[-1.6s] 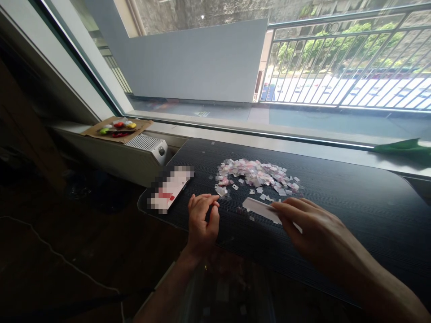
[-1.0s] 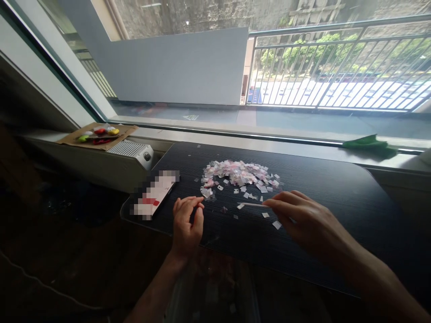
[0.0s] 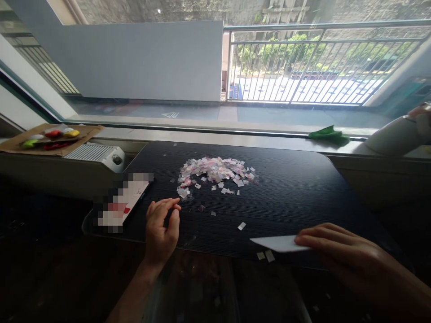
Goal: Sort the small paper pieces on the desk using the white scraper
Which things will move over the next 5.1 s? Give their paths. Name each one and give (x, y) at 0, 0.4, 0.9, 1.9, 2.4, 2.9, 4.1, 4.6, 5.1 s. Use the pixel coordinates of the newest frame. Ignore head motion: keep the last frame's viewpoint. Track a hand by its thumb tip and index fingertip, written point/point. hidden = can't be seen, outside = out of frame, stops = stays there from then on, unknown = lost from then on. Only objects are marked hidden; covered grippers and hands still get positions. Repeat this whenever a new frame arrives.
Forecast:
white plastic scraper: (283, 243) (275, 251) (297, 237) (289, 242) (294, 253) (235, 221) (207, 213) (219, 224) (227, 231)
left hand: (175, 210)/(180, 203) (175, 210)/(180, 203) (175, 210)/(180, 203) (175, 209)/(180, 203) (176, 209)/(180, 203) (175, 211)/(181, 203) (166, 210)/(176, 202) stops
right hand: (311, 247)/(288, 240) (300, 245)/(280, 247) (304, 222)/(294, 217) (297, 228)/(285, 226) (300, 239)/(288, 235) (242, 205)/(235, 201) (212, 197)/(205, 200) (221, 209)/(217, 213) (228, 215)/(222, 218)

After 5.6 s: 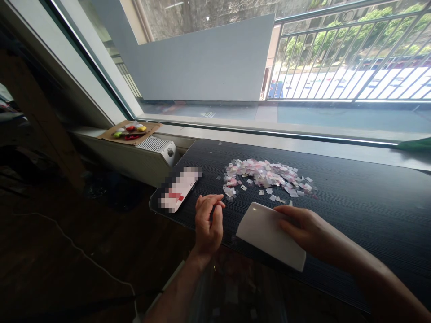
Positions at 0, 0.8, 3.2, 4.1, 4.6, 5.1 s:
white plastic scraper: (271, 235) (271, 240) (283, 231) (330, 210) (347, 209) (377, 232)
left hand: (217, 205)/(225, 199) (218, 205)/(225, 199) (212, 246)/(215, 235) (227, 210)/(233, 207) stops
right hand: (277, 219)/(268, 221) (276, 223)/(266, 223) (386, 283)/(372, 274) (351, 212)/(342, 204) (366, 216)/(347, 209) (403, 244)/(395, 240)

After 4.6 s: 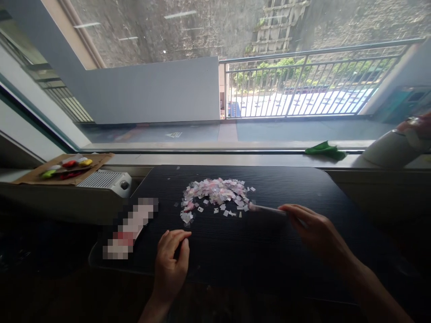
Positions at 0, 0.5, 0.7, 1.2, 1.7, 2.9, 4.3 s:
white plastic scraper: (273, 212) (287, 227) (287, 242) (275, 252) (238, 283) (281, 232) (255, 240)
left hand: (185, 239)/(191, 235) (185, 239)/(191, 235) (185, 239)/(191, 235) (186, 239)/(191, 235) (185, 239)/(192, 234) (226, 228)/(234, 221) (204, 239)/(210, 233)
right hand: (287, 213)/(277, 210) (304, 231)/(302, 228) (307, 244)/(303, 242) (287, 247)/(286, 243) (252, 275)/(245, 270) (295, 241)/(296, 230) (274, 251)/(271, 239)

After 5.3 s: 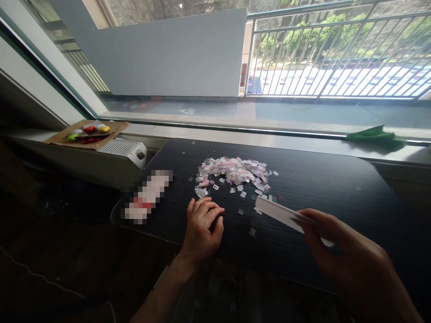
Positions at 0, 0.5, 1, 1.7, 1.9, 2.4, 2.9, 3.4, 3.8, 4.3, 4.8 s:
white plastic scraper: (286, 216) (323, 238) (321, 247) (327, 257) (300, 233) (275, 233) (266, 253) (260, 232) (253, 238) (225, 190) (235, 204)
small bunch of white paper pieces: hidden hidden hidden hidden hidden hidden (201, 192) (201, 192) (201, 192) (201, 192) (215, 208)
left hand: (217, 216)/(224, 212) (217, 216)/(224, 212) (217, 216)/(222, 212) (217, 215)/(222, 212) (217, 215)/(223, 212) (216, 216)/(223, 211) (216, 215)/(223, 211) (215, 215)/(222, 210) (204, 212)/(212, 208) (185, 210)/(192, 205) (186, 211)/(193, 205)
right hand: (301, 223)/(292, 212) (348, 241)/(341, 232) (337, 240)/(330, 232) (348, 250)/(341, 240) (311, 232)/(311, 223) (291, 226)/(288, 220) (278, 242)/(274, 234) (272, 225)/(267, 218) (265, 232)/(262, 224) (237, 192)/(233, 187) (249, 205)/(243, 198)

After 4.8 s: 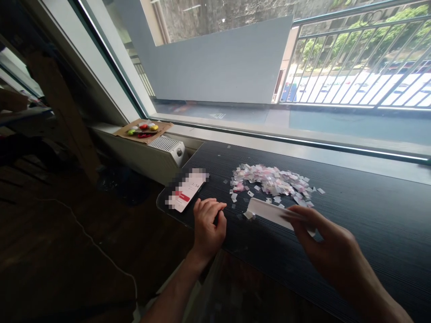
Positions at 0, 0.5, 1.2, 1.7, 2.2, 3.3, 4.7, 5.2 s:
white plastic scraper: (275, 214) (283, 213) (296, 226) (292, 221) (330, 253) (307, 245) (381, 279) (361, 245)
small bunch of white paper pieces: (249, 214) (253, 205) (263, 212) (260, 215) (261, 226) (267, 240) (330, 263) (330, 263)
right hand: (293, 220)/(285, 211) (302, 220)/(295, 211) (318, 231)/(308, 219) (313, 230)/(303, 219) (348, 258)/(340, 243) (328, 250)/(319, 238) (408, 294)/(406, 274) (392, 252)/(385, 241)

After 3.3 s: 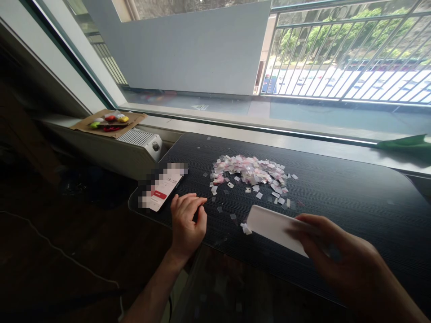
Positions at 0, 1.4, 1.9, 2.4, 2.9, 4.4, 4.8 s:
white plastic scraper: (280, 229) (340, 249) (325, 222) (349, 233) (346, 267) (320, 233) (267, 232)
small bunch of white paper pieces: (246, 229) (300, 242) (300, 242) (300, 242) (302, 271) hidden hidden
right hand: (298, 231)/(291, 221) (359, 258)/(358, 242) (348, 225)/(344, 216) (375, 234)/(364, 224) (359, 258)/(344, 248) (338, 230)/(331, 222) (279, 220)/(274, 214)

